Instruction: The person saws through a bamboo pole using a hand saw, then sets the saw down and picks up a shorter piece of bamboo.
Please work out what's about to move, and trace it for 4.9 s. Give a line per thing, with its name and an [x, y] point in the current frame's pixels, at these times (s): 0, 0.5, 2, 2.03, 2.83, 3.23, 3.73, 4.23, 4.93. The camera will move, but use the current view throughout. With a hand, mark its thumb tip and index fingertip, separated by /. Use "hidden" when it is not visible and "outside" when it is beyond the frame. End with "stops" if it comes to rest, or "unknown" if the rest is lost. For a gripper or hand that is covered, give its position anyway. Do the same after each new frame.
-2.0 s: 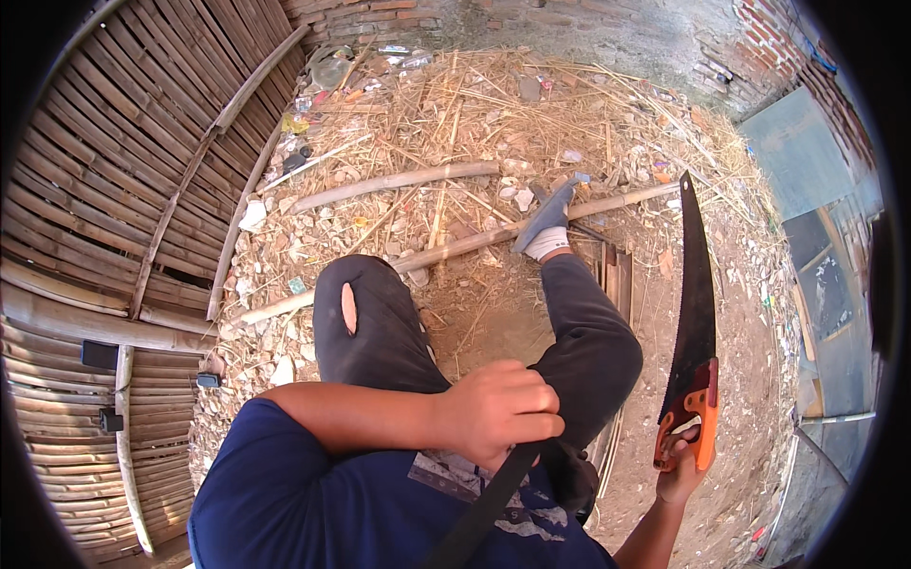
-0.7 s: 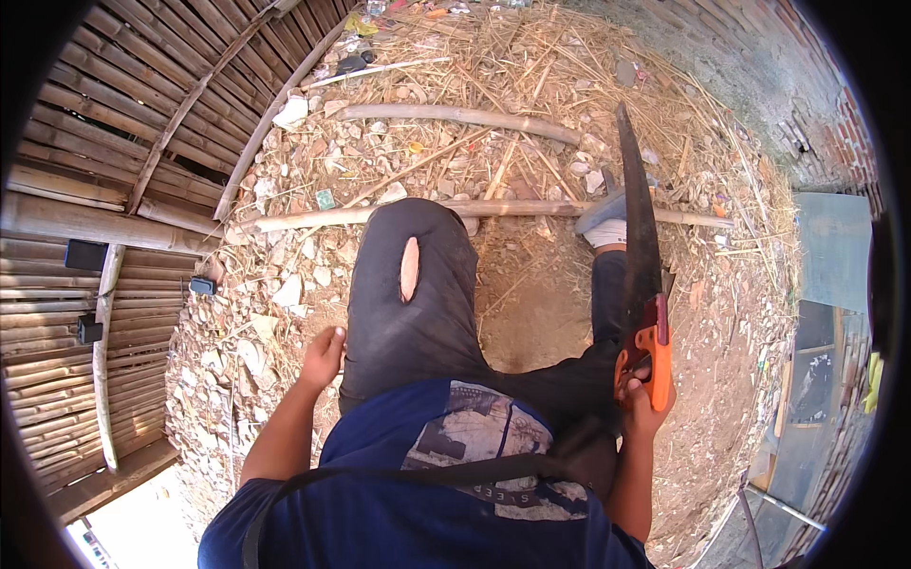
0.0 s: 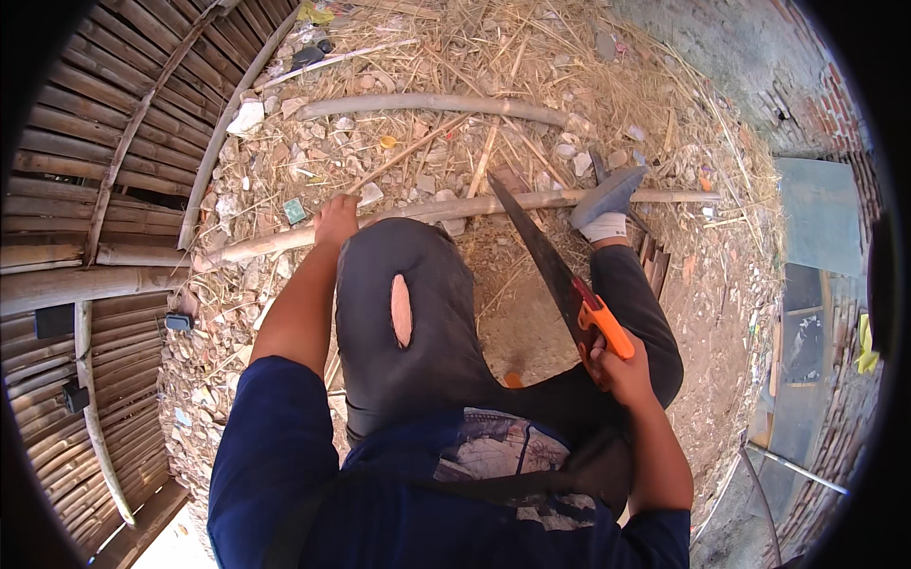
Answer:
hand saw with orange handle: [559, 280] [551, 274] [538, 272] [536, 267] [562, 300] [564, 290] [558, 282] [541, 274] [575, 284]
left hand: [375, 223]/[358, 203] [395, 226]/[383, 215] [396, 228]/[384, 215] [396, 228]/[384, 214] [394, 227]/[381, 210] [397, 229]/[383, 212] [403, 229]/[388, 212] [397, 232]/[384, 215] [394, 228]/[380, 211]
right hand: [595, 352]/[598, 351] [589, 345]/[595, 345] [578, 343]/[579, 343] [571, 332]/[571, 331] [607, 394]/[610, 392] [608, 376]/[607, 376] [600, 371]/[599, 369] [588, 354]/[587, 351] [634, 367]/[637, 363]

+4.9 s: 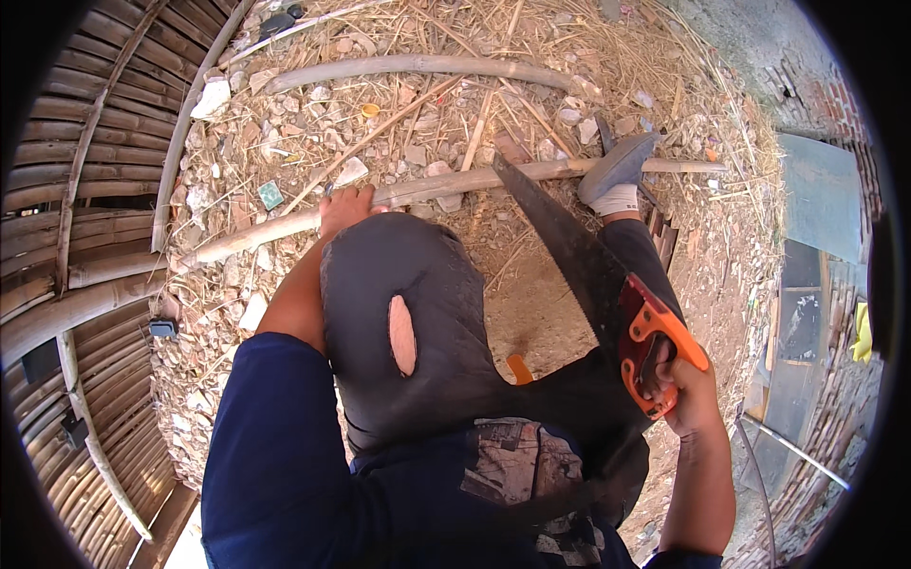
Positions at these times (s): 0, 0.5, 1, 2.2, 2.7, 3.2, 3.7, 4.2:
hand saw with orange handle: [598, 280] [619, 282] [564, 262] [551, 247] [533, 241] [540, 253] [536, 236] [545, 249]
right hand: [659, 378]/[662, 373] [653, 411]/[660, 399] [603, 351]/[606, 347] [587, 348]/[592, 342] [559, 339]/[561, 331] [565, 350]/[567, 344] [570, 333]/[571, 330] [577, 346]/[579, 346]

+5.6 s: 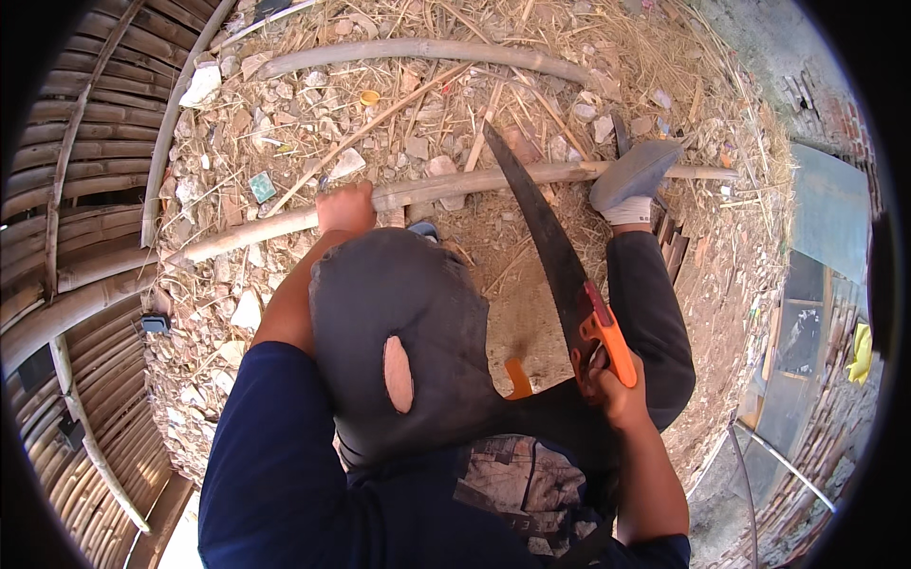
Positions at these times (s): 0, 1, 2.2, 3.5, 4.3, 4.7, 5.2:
hand saw with orange handle: [564, 269] [542, 242] [589, 291] [604, 242] [598, 237] [595, 235] [553, 199]
shorter grey bamboo pole: [437, 48] [437, 48] [437, 48] [437, 48] [437, 48] [437, 48] [415, 15]
short flat bamboo strip: [483, 128] [483, 128] [483, 128] [483, 128] [476, 124] [473, 115] [439, 56]
right hand: [597, 369]/[601, 368] [574, 341]/[578, 340] [632, 411]/[635, 405] [666, 344]/[669, 325] [653, 339]/[655, 312] [645, 342]/[653, 317] [600, 305]/[604, 288]

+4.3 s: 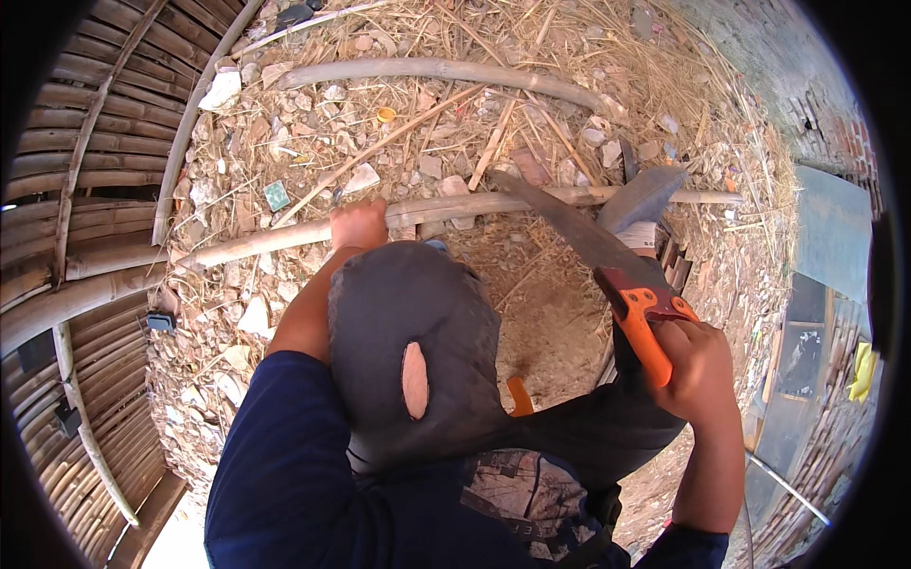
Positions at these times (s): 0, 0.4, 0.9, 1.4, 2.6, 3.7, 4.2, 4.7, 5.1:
hand saw with orange handle: [605, 260] [602, 258] [564, 222] [586, 274] [573, 298] [578, 315] [566, 298] [579, 313] [568, 297]
shorter grey bamboo pole: [453, 68] [453, 68] [436, 34] stops
short flat bamboo strip: [491, 145] [488, 136] [458, 77] [462, 94] stops
right hand: [655, 360]/[658, 333] [647, 362]/[655, 338] [604, 326]/[609, 309] [618, 388]/[625, 382] [600, 400]/[602, 396] [599, 408]/[598, 402] [600, 402]/[601, 395] [608, 409]/[610, 405] [596, 395]/[600, 392]

